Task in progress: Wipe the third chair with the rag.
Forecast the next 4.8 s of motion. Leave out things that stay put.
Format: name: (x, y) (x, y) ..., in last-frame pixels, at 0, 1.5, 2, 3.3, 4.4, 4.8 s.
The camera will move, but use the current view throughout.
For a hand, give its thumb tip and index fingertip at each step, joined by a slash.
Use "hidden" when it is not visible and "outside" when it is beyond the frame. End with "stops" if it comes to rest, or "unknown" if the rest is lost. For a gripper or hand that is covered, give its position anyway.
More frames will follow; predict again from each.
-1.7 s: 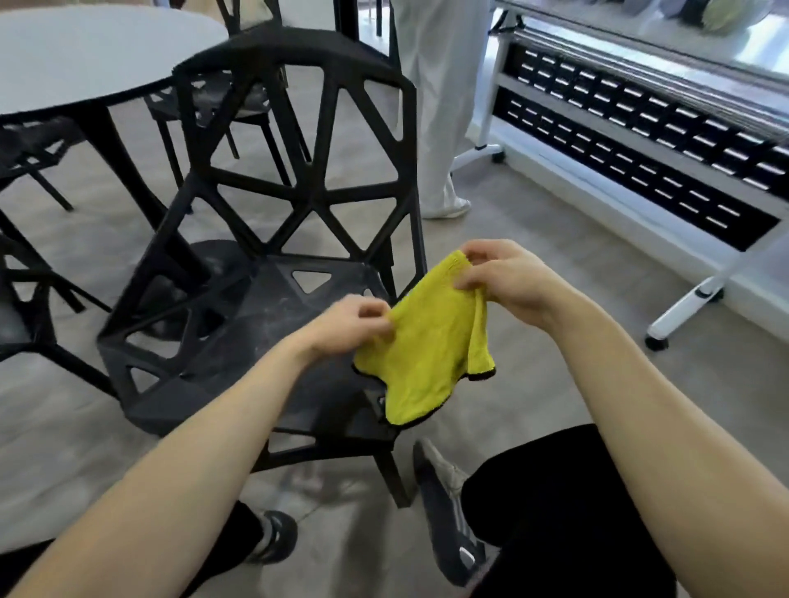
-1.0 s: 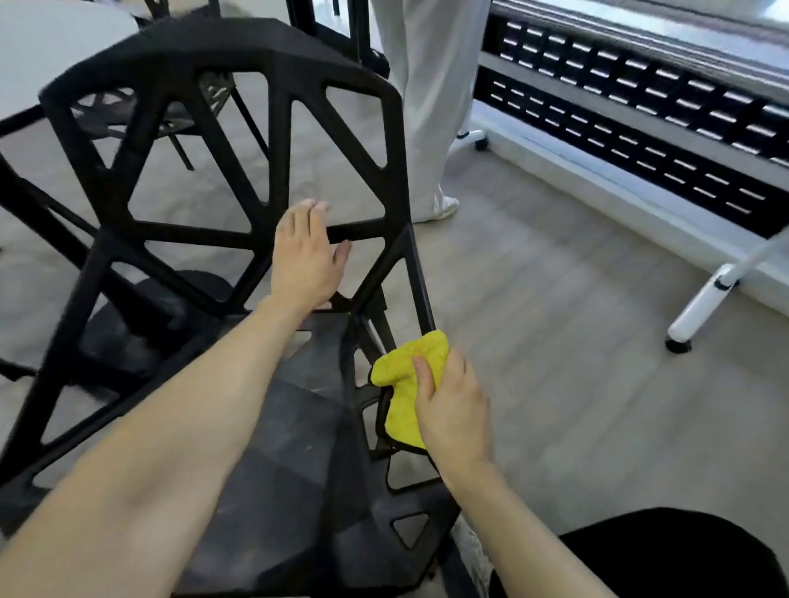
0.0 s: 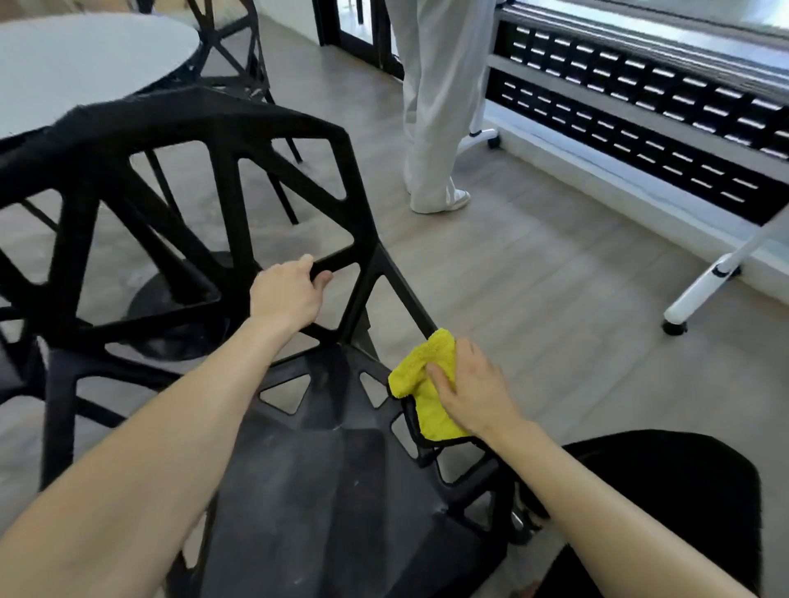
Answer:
yellow cleaning rag: (427, 385) (282, 117) (190, 160) (42, 216) (186, 308) (165, 355)
black lattice chair: (265, 370) (246, 377) (214, 354) (197, 363) (209, 391) (209, 391)
left hand: (327, 269)/(306, 279) (69, 221)/(73, 206) outside outside (56, 287)/(7, 214) (112, 296)/(98, 295)
right hand: (430, 365)/(452, 360) (284, 90)/(306, 95) (172, 141)/(161, 79) (46, 211)/(9, 166) (204, 283)/(180, 262) (172, 296)/(167, 333)

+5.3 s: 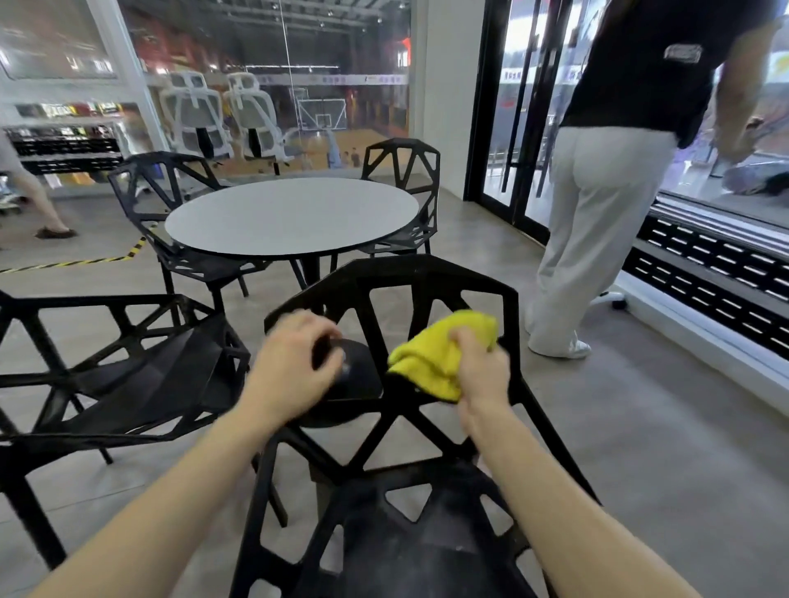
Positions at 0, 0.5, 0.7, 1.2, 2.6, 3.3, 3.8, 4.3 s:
yellow cleaning rag: (439, 354) (285, 282) (320, 277) (339, 287) (373, 281) (331, 421) (390, 394) (351, 460)
black lattice chair: (407, 456) (405, 437) (403, 438) (397, 442) (412, 461) (418, 460) (406, 467) (407, 464)
left hand: (339, 350)/(340, 337) (283, 298)/(288, 325) (284, 294)/(291, 326) (275, 288)/(297, 325) (263, 452)/(283, 466) (257, 452)/(282, 459) (261, 452)/(282, 465) (261, 453)/(279, 467)
right hand: (444, 331)/(452, 334) (300, 300)/(291, 252) (363, 312)/(337, 274) (360, 335)/(339, 289) (357, 291)/(366, 268) (341, 464)/(316, 419) (415, 415)/(392, 386) (377, 486)/(361, 458)

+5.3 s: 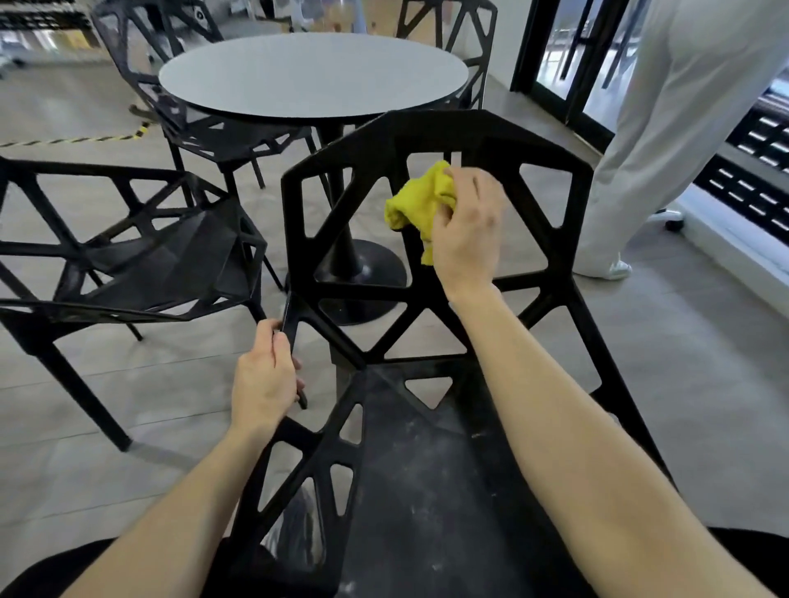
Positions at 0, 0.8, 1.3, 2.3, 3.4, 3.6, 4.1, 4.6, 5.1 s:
yellow cleaning rag: (422, 206) (374, 264) (401, 284) (320, 262) (432, 301) (457, 332) (454, 339) (551, 259) (538, 281)
left hand: (278, 336)/(292, 329) (280, 335)/(298, 326) (281, 334)/(299, 325) (277, 335)/(299, 328) (376, 325)/(368, 286) (377, 327)/(369, 284) (377, 335)/(369, 286) (371, 336)/(372, 285) (376, 327)/(378, 273)
right hand: (452, 211)/(451, 181) (363, 279)/(394, 238) (447, 321)/(421, 275) (325, 309)/(304, 272) (420, 337)/(411, 308) (449, 354)/(438, 335) (452, 334)/(467, 320) (576, 247)/(591, 249) (551, 261)/(564, 257)

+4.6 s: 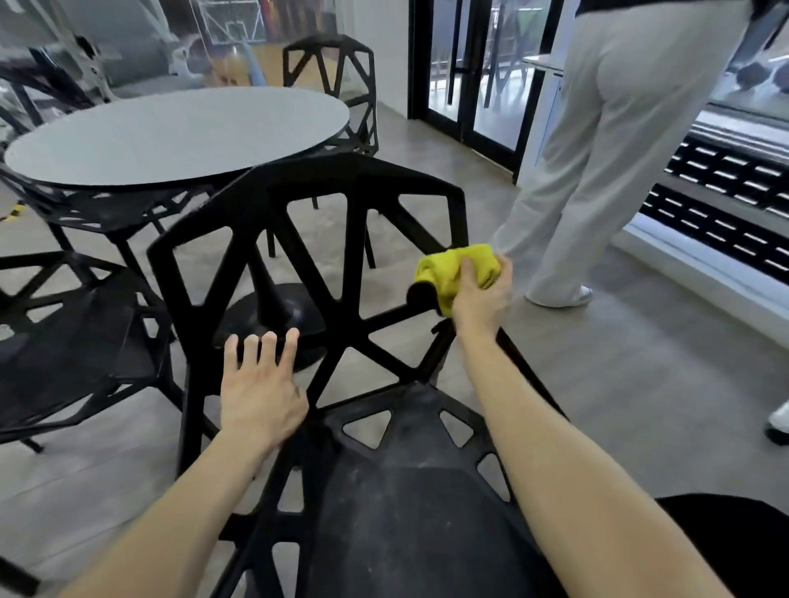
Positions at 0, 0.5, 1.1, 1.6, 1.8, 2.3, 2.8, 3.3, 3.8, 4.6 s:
yellow cleaning rag: (451, 275) (445, 298) (475, 335) (465, 313) (464, 289) (472, 288) (544, 406) (553, 459) (546, 486) (459, 393)
black lattice chair: (364, 395) (364, 398) (364, 405) (363, 378) (367, 363) (372, 344) (386, 349) (382, 341) (379, 349) (382, 360)
left hand: (294, 389)/(286, 335) (297, 378)/(290, 322) (413, 323)/(403, 291) (421, 288)/(413, 301) (424, 271)/(419, 278) (436, 261)/(428, 269) (451, 316)/(439, 284) (497, 366)/(489, 348) (495, 368)/(486, 351) (361, 412)/(368, 396)
right hand: (470, 260)/(484, 259) (451, 277)/(463, 271) (457, 356)/(482, 325) (460, 299)/(481, 303) (462, 285)/(484, 285) (468, 276)/(492, 278) (526, 392)/(557, 394) (547, 447)/(570, 464) (537, 468)/(565, 473) (461, 400)/(458, 387)

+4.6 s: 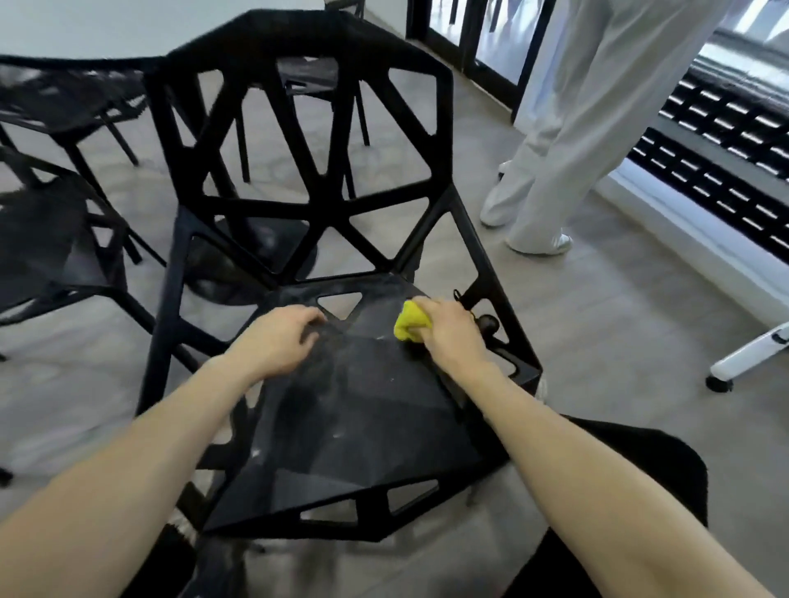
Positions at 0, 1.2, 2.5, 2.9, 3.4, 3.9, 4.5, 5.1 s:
yellow cleaning rag: (414, 321) (346, 288) (377, 297) (333, 360) (276, 396) (265, 421) (261, 335) (311, 299)
black lattice chair: (339, 284) (323, 274) (332, 279) (322, 284) (322, 288) (311, 287) (304, 288) (308, 294)
left hand: (315, 332)/(323, 319) (216, 320)/(206, 338) (214, 309)/(201, 328) (199, 381)/(207, 367) (189, 388)/(201, 389) (190, 392)/(203, 388) (172, 395)/(156, 335) (166, 388)/(156, 331)
right hand: (416, 328)/(414, 315) (362, 300)/(350, 275) (385, 307)/(398, 294) (348, 357)/(347, 332) (290, 398)/(267, 368) (284, 418)/(246, 403) (295, 339)/(253, 319) (334, 326)/(312, 300)

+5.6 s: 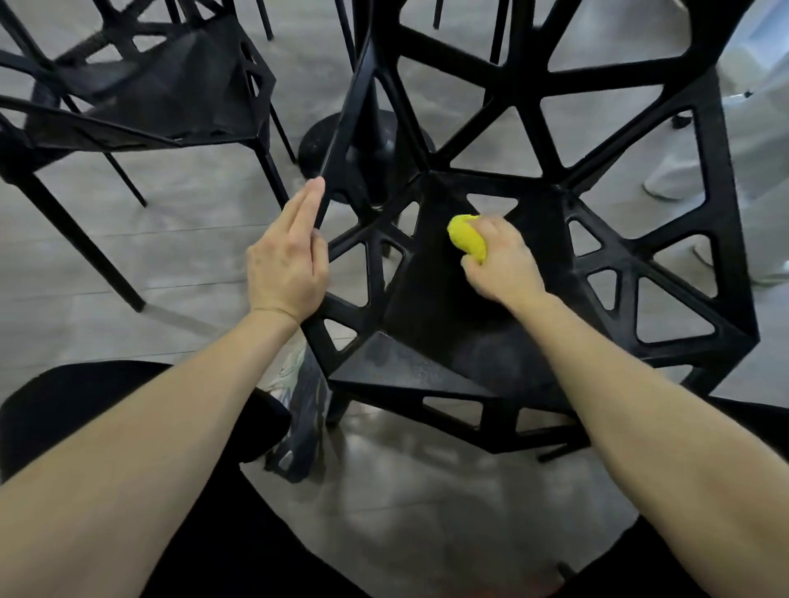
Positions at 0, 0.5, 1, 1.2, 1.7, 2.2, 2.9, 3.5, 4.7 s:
yellow cleaning rag: (469, 237) (489, 305) (387, 340) (398, 312) (379, 247) (387, 119) (333, 106) (355, 54) (354, 231)
black lattice chair: (505, 191) (502, 197) (506, 205) (506, 205) (505, 177) (493, 171) (493, 157) (492, 157) (492, 174)
left hand: (310, 229)/(317, 180) (305, 234)/(306, 188) (325, 322)/(359, 275) (362, 310)/(354, 286) (300, 250)/(289, 234) (300, 250)/(320, 227) (303, 250)/(315, 246) (305, 244)/(321, 239) (270, 266)/(310, 250)
right hand: (466, 266)/(468, 233) (474, 311)/(485, 296) (373, 338)/(370, 300) (402, 308)/(406, 270) (343, 282)/(370, 231) (361, 144)/(401, 93) (275, 138)/(322, 84) (338, 52)/(367, 25) (351, 244)/(348, 212)

